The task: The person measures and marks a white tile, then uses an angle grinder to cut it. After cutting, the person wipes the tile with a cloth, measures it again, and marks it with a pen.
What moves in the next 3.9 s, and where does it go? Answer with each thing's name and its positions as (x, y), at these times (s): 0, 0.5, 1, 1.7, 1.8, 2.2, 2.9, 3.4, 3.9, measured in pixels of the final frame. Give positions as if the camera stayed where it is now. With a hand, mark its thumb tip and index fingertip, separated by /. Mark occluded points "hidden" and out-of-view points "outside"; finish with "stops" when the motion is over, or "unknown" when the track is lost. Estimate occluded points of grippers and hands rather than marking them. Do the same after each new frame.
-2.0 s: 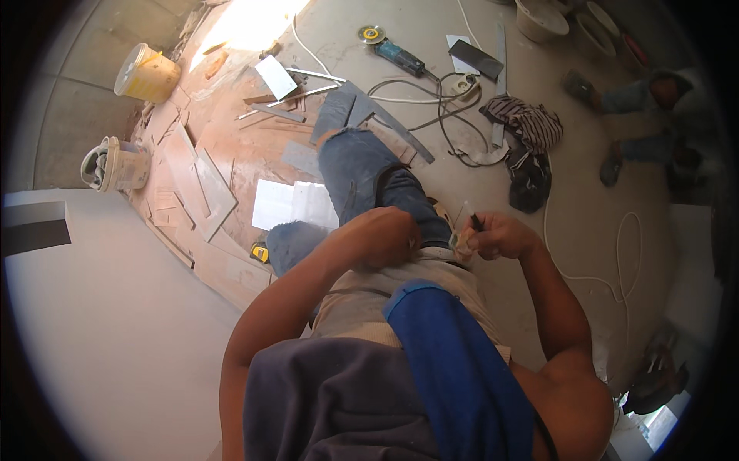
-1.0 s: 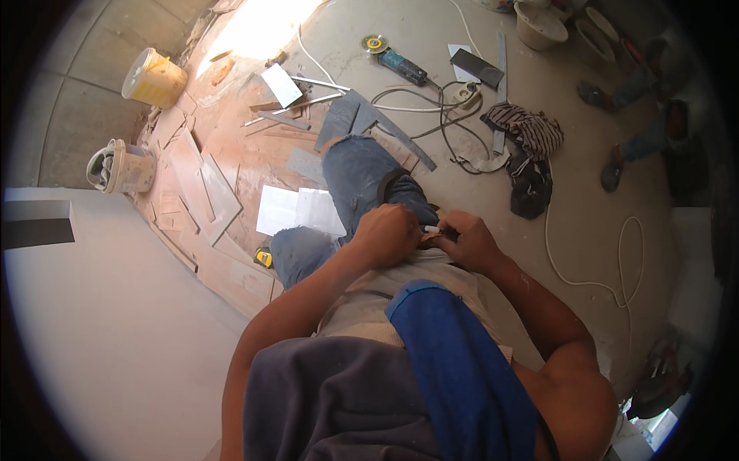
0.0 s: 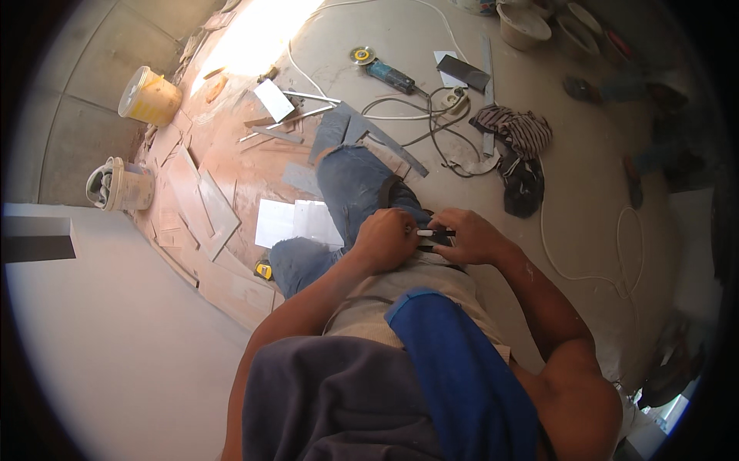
green and black tape measure: hidden hidden (349, 253) (366, 248) (365, 246) (324, 233) (279, 221) (315, 289) (310, 285)
black pen with white end: (434, 233) (433, 223) (431, 215) (438, 225) (443, 231) (455, 184) (257, 170) (314, 158) (303, 152)
left hand: (415, 235)/(409, 233) (421, 234)/(411, 232) (357, 211)/(360, 222) (355, 214)/(372, 220) (356, 213)/(373, 222) (311, 203)/(330, 208) (271, 195)/(272, 190) (307, 263)/(310, 275) (303, 260)/(306, 271)
right hand: (436, 246)/(438, 231) (440, 223)/(440, 213) (442, 220)/(438, 212) (440, 222)/(441, 216) (439, 231)/(441, 223) (444, 203)/(440, 186) (266, 189)/(278, 183) (306, 166)/(313, 171) (296, 155)/(304, 160)

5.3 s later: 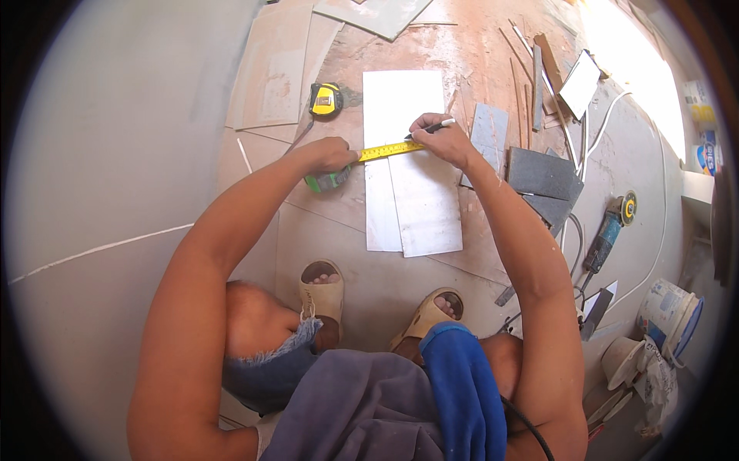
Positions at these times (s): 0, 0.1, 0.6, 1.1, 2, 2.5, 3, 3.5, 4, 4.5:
green and black tape measure: (327, 180) (327, 179) (328, 179) (327, 179) (339, 247) (338, 249) (340, 259) (341, 263) (332, 259) (331, 258)
black pen with white end: (431, 129) (430, 130) (428, 130) (443, 124) (527, 168) (525, 168) (528, 166) (533, 168) (529, 174) (489, 191)
left hand: (358, 156)/(340, 159) (357, 156)/(339, 159) (358, 156)/(340, 159) (358, 157)/(339, 159) (373, 238)/(359, 233) (373, 241)/(358, 237) (373, 249)/(360, 243) (373, 256)/(359, 249) (368, 251)/(356, 245) (366, 250)/(352, 242)
right hand: (415, 134)/(413, 134) (415, 135)/(413, 135) (412, 135)/(413, 134) (429, 127)/(425, 125) (511, 163)/(505, 168) (509, 162)/(504, 166) (514, 159)/(506, 164) (521, 161)/(512, 166) (517, 168)/(507, 174) (472, 193)/(469, 198)

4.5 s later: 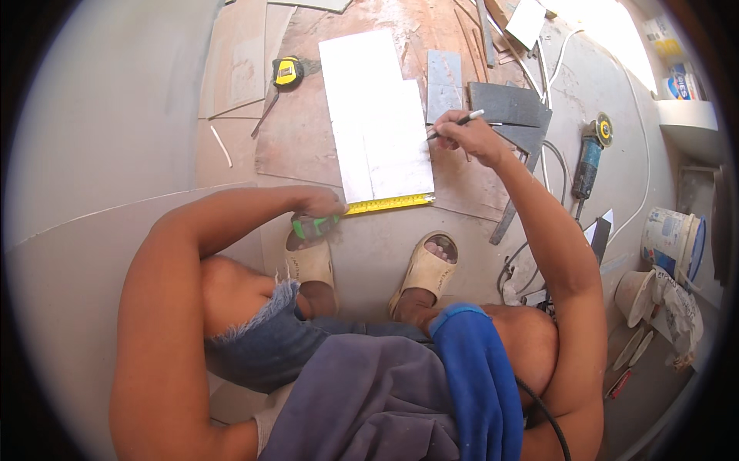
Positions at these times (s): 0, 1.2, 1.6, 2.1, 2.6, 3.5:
black pen with white end: (456, 124) (410, 184) (409, 180) (416, 168) (454, 119) (464, 113)
right hand: (440, 129)/(438, 135) (400, 193)/(400, 195) (398, 190)/(400, 191) (403, 177)/(403, 179) (436, 124)/(433, 126) (449, 112)/(443, 117)

